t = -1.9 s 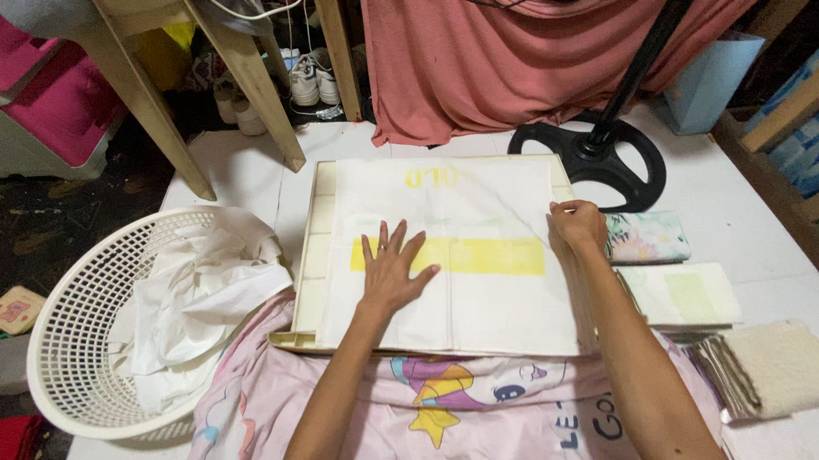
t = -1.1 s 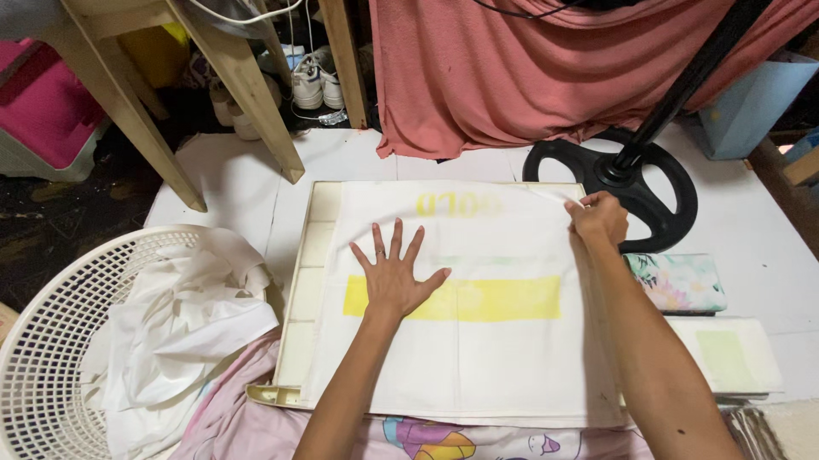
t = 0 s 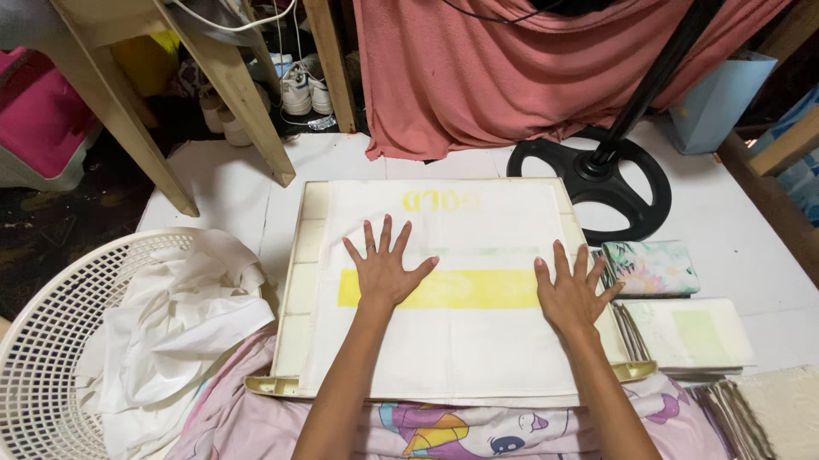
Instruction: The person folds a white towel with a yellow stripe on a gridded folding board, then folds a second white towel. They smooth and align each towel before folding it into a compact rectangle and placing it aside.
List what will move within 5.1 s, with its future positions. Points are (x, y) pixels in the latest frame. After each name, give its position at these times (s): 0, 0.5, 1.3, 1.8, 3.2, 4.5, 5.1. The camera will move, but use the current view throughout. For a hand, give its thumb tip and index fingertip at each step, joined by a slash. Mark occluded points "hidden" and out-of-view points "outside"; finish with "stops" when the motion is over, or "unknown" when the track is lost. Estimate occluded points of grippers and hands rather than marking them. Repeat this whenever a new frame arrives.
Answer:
left hand: (436, 261)/(405, 224) (434, 228)/(438, 199) unknown
right hand: (538, 264)/(560, 245) (445, 214)/(451, 191) (503, 208)/(522, 189) (467, 199)/(486, 175) (492, 200)/(505, 182) (517, 179)/(524, 169) (458, 265)/(466, 240)

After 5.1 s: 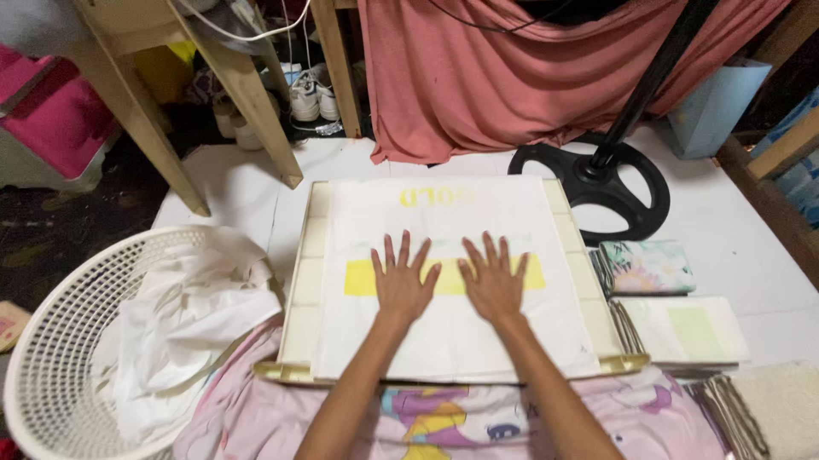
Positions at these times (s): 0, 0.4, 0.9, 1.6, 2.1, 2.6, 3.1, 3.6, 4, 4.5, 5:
white towel with yellow stripe: (448, 271) (448, 271) (448, 271) (448, 271) (448, 271) (451, 275) (449, 267) (453, 305) (456, 287) (452, 263) (451, 262)
left hand: (438, 267)/(426, 239) (380, 277)/(362, 249) (456, 312)/(449, 280) (406, 332)/(401, 300) (404, 411)/(405, 328) (364, 372)/(381, 352) (334, 332)/(329, 320) (330, 358)/(329, 351) (327, 285)/(312, 269) (352, 248)/(345, 226) (345, 253)/(342, 230)
right hand: (460, 262)/(468, 238) (532, 283)/(542, 258) (463, 303)/(472, 277) (490, 334)/(499, 301) (498, 385)/(517, 311) (544, 385)/(526, 343) (584, 340)/(578, 320) (592, 353)/(603, 342) (586, 279)/(592, 255) (559, 237)/(552, 230) (552, 243)/(548, 227)

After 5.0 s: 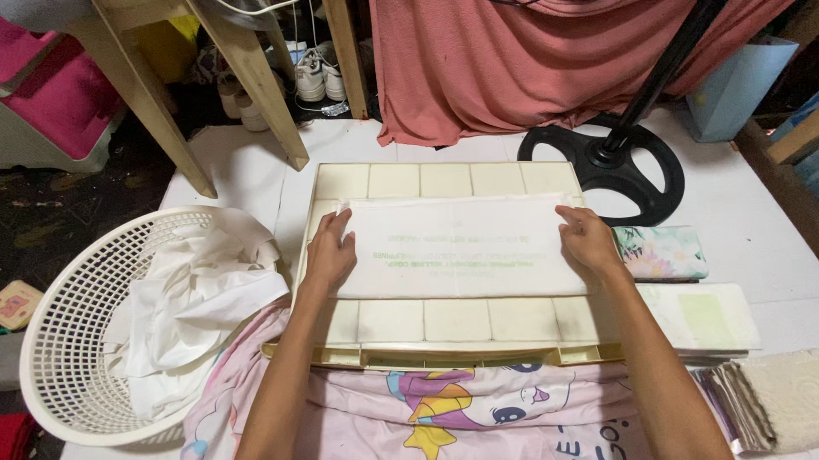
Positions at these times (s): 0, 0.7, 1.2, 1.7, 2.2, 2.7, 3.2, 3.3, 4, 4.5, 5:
left hand: (350, 235)/(347, 212) (353, 229)/(344, 207) (352, 230)/(341, 209) (454, 267)/(454, 242) (427, 263)/(417, 233) (393, 258)/(375, 229) (391, 259)/(373, 231) (391, 258)/(374, 230) (390, 258)/(373, 231) (476, 235)/(470, 206) (437, 222)/(426, 197)
right hand: (564, 227)/(560, 211) (560, 225)/(557, 207) (559, 226)/(562, 212) (461, 250)/(463, 230) (487, 257)/(494, 231) (524, 254)/(534, 229) (515, 250)/(532, 219) (471, 248)/(485, 221) (505, 228)/(515, 206) stops

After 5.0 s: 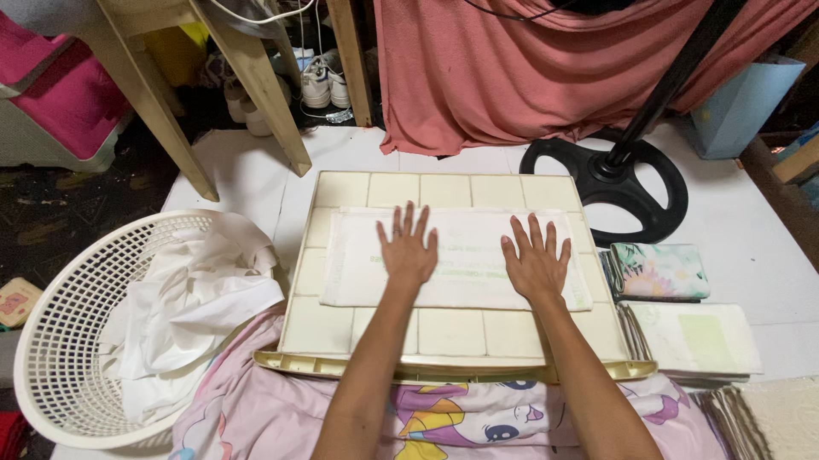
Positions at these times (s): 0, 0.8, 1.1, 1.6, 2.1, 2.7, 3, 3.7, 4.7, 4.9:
left hand: (435, 232)/(425, 207) (375, 237)/(357, 212) (379, 232)/(361, 207) (436, 237)/(431, 212) (406, 241)/(389, 214) (404, 252)/(389, 222) (440, 281)/(435, 254) (392, 307)/(367, 264) (341, 320)/(340, 306) (339, 310)/(338, 301)
right hand: (503, 240)/(515, 217) (518, 241)/(543, 220) (513, 235)/(543, 213) (443, 240)/(450, 215) (513, 234)/(525, 213) (503, 246)/(524, 220) (449, 279)/(460, 248) (546, 310)/(553, 275) (586, 327)/(578, 305) (586, 318)/(582, 303)

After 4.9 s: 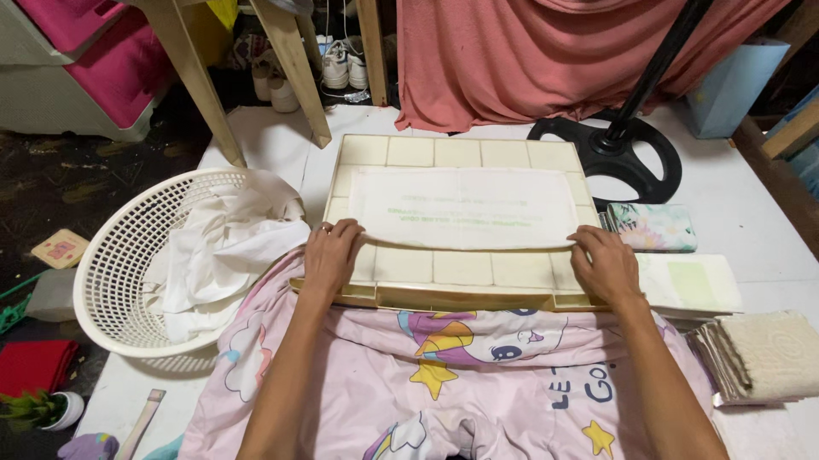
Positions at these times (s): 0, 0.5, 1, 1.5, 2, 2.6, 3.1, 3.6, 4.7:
white towel with yellow stripe: (462, 208) (471, 208) (470, 235) stops
left hand: (360, 238)/(360, 231) (351, 204)/(347, 193) (343, 177)/(323, 165) (359, 179)/(348, 169) (458, 225)/(456, 199) (422, 209)/(416, 188) (381, 208)/(366, 186) (462, 241)/(458, 216) (366, 214)/(352, 199)
right hand: (577, 249)/(573, 237) (601, 211)/(601, 201) (603, 182)/(614, 170) (569, 184)/(578, 170) (455, 206)/(458, 188) (494, 209)/(501, 190) (551, 209)/(562, 193) (463, 235)/(469, 212) (562, 219)/(569, 206)

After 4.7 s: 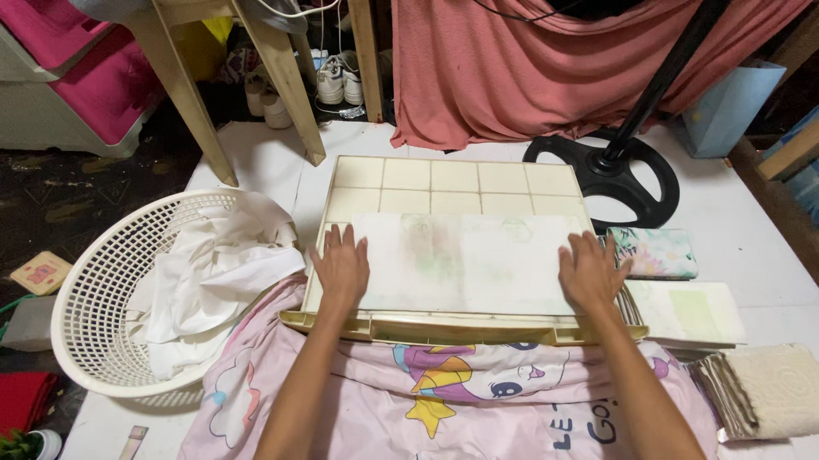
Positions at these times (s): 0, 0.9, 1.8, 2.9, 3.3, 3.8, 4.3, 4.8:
white towel with yellow stripe: (466, 262) (465, 224) (469, 235) (466, 233) (466, 233) (469, 234) (508, 238) (472, 233)
left hand: (362, 243)/(348, 228) (365, 188)/(358, 178) (358, 269)/(365, 264) (401, 245)/(401, 221) (400, 247)/(396, 222) (394, 247)/(385, 229) (412, 256)/(410, 240) (409, 251)/(407, 240)
right hand: (563, 251)/(570, 236) (574, 181)/(579, 172) (571, 266)/(575, 262) (524, 249)/(529, 227) (555, 256)/(582, 243) (562, 260)/(590, 225) (619, 231)/(616, 199) (487, 206)/(488, 172)

